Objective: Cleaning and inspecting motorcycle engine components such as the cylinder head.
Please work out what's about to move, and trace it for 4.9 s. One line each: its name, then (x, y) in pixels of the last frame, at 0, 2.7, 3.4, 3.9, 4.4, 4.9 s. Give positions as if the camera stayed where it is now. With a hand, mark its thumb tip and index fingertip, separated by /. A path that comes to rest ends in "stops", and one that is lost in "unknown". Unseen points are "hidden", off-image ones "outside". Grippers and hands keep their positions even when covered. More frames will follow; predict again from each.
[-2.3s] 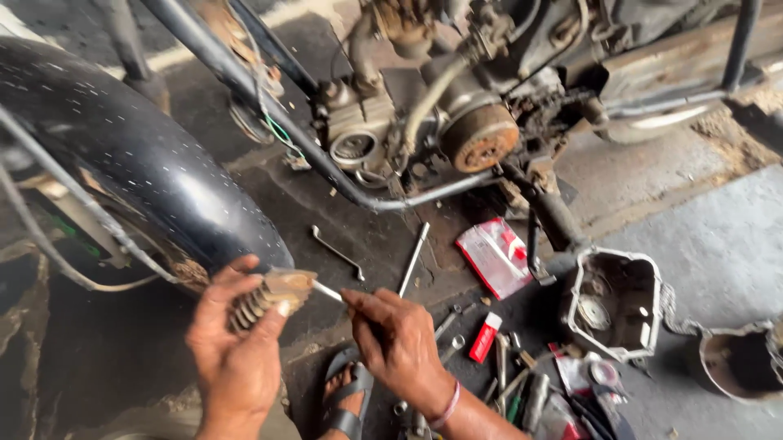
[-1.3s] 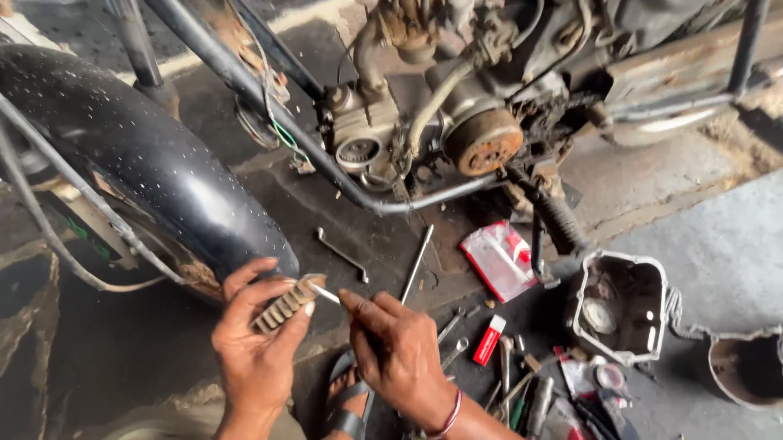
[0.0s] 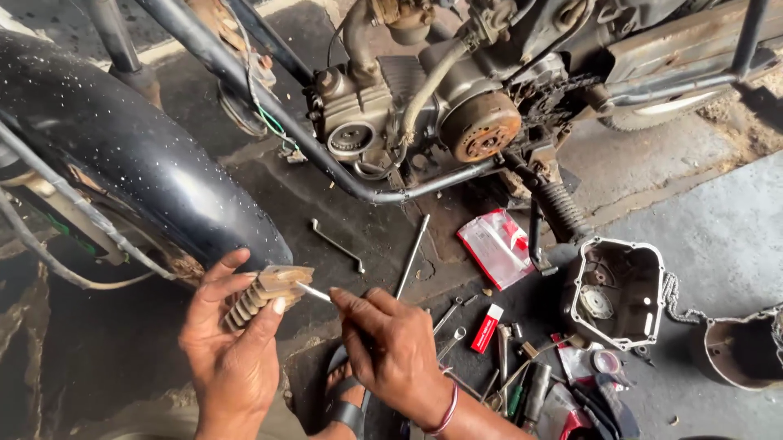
finned metal cylinder head cover: (267, 295) (280, 214) (287, 257) (291, 245) (290, 254) (290, 255)
red-handled screwdriver: (321, 296) hidden hidden (458, 384) stops
brown cleaning rag: hidden (432, 382) (329, 253) (356, 351) (362, 244) (333, 258)
left hand: (279, 309)/(251, 283) (290, 232)/(279, 190) (313, 271)/(300, 232) (295, 254)/(282, 225) (306, 272)/(293, 236) (309, 270)/(299, 234)
right hand: (353, 317)/(340, 286) (453, 379)/(436, 359) (314, 260)/(308, 231) (371, 302)/(366, 300) (361, 252)/(382, 209) (322, 263)/(319, 238)

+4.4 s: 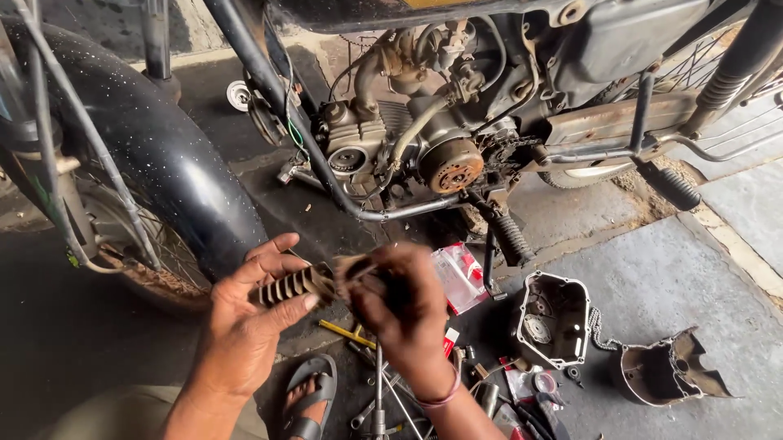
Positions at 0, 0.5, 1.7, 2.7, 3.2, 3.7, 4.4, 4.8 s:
finned metal cylinder head cover: (295, 286) (294, 287) (303, 265) (288, 277) (295, 266) (301, 282) (323, 298) (320, 298)
brown cleaning rag: (365, 279) (337, 291) (385, 274) (360, 302) (373, 297) (348, 298) (373, 373) (367, 384)
left hand: (308, 304)/(299, 270) (310, 302)/(303, 269) (295, 279)/(291, 241) (269, 258)/(275, 238) (297, 283)/(286, 246) (313, 294)/(306, 262) (326, 320)/(351, 303) (342, 351)/(300, 243)
right hand: (363, 287)/(384, 250) (326, 295)/(327, 272) (387, 284)/(378, 255) (356, 316)/(347, 295) (370, 292)/(369, 280) (346, 299)/(342, 270) (372, 307)/(348, 306) (362, 315)/(343, 305)

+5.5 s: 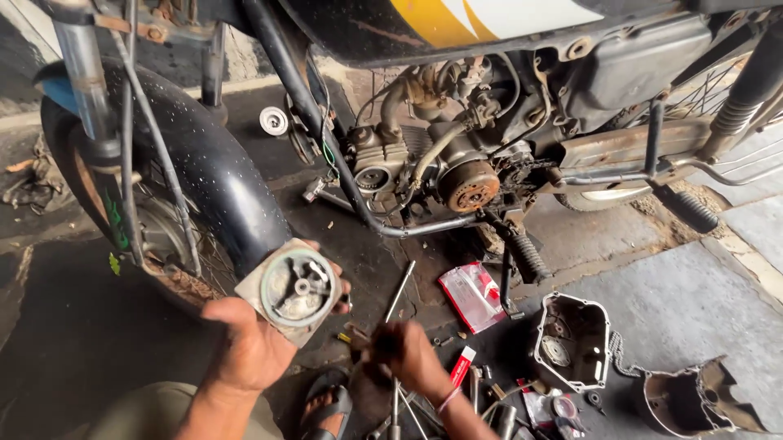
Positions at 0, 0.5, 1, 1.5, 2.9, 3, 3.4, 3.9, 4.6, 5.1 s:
finned metal cylinder head cover: (294, 290) (318, 307) (345, 338) (345, 328) (325, 273) (326, 276) (328, 284) (320, 289) (324, 292) (330, 335)
brown cleaning rag: (371, 373) (409, 312) (379, 304) (376, 284) (318, 286) (306, 288) (333, 322) (401, 336) (413, 315) (421, 360)
left hand: (217, 311)/(316, 252) (262, 262)/(333, 268) (327, 277)/(368, 295) (318, 273)/(362, 282) (277, 262)/(324, 254) (277, 261)/(324, 256) (282, 253)/(325, 251) (275, 256)/(319, 255) (285, 251)/(330, 257) (295, 266)/(360, 300)
right hand: (365, 348)/(368, 342) (417, 297)/(415, 285) (364, 311)/(346, 297) (365, 302)/(359, 283) (320, 330)/(316, 287) (330, 341)/(314, 291) (371, 360)/(349, 311) (367, 335)/(352, 306) (388, 326)/(379, 306) (397, 418)/(391, 399)

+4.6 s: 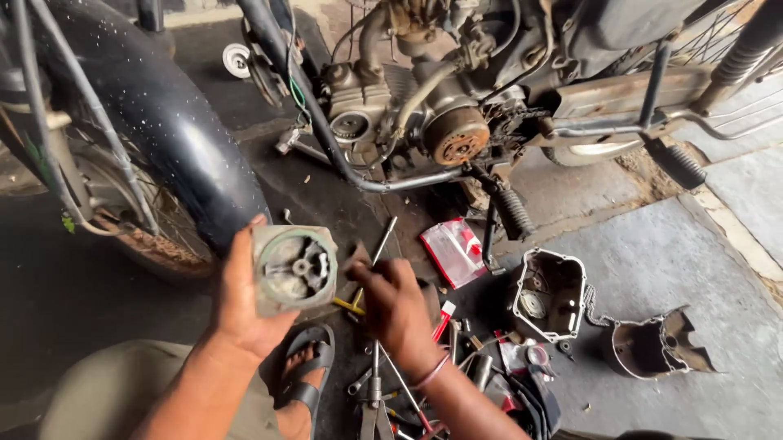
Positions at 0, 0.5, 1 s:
finned metal cylinder head cover: (295, 268) (302, 313) hidden
brown cleaning rag: (391, 291) (399, 334) (358, 303)
left hand: (250, 224)/(301, 230) (260, 239)/(334, 275) (312, 291)/(326, 268)
right hand: (364, 301)/(354, 281) (374, 390)/(368, 372) (456, 262)/(459, 253)

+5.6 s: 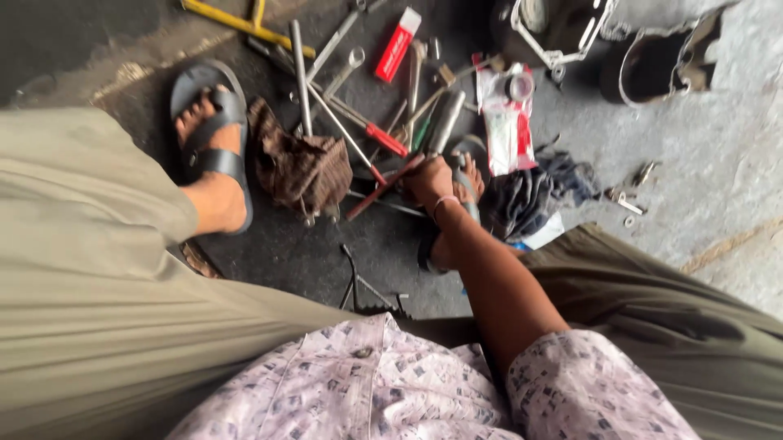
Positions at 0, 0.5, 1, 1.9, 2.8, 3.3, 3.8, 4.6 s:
finned metal cylinder head cover: hidden outside (352, 103) (383, 143) (379, 136) (338, 138) (360, 171) (381, 155)
small crumpled sealant tube: hidden hidden hidden (433, 146) (383, 181) (413, 155) (451, 138) (428, 150)
right hand: (402, 177)/(408, 176) (396, 182)/(406, 182) (459, 89)/(464, 72) (419, 158)/(437, 108) (467, 143)/(477, 112) (449, 116)/(428, 116) (468, 111)/(462, 111) (423, 164)/(436, 139)

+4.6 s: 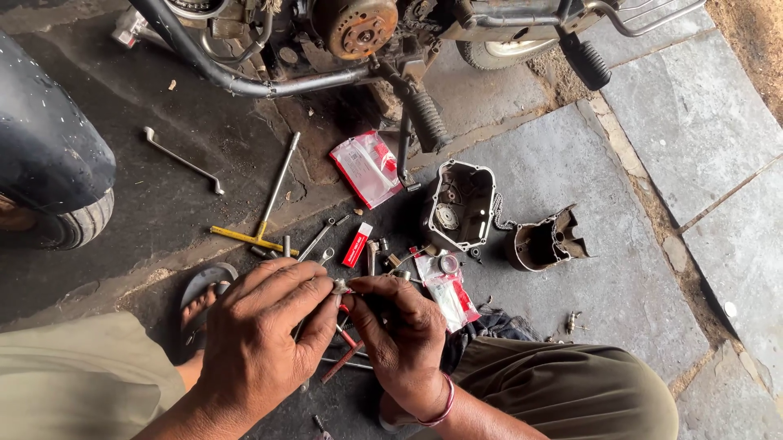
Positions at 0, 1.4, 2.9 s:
finned metal cylinder head cover: (321, 297) (330, 310) (332, 304)
left hand: (334, 296)/(325, 278) (328, 314)/(323, 293) (329, 305)/(324, 284)

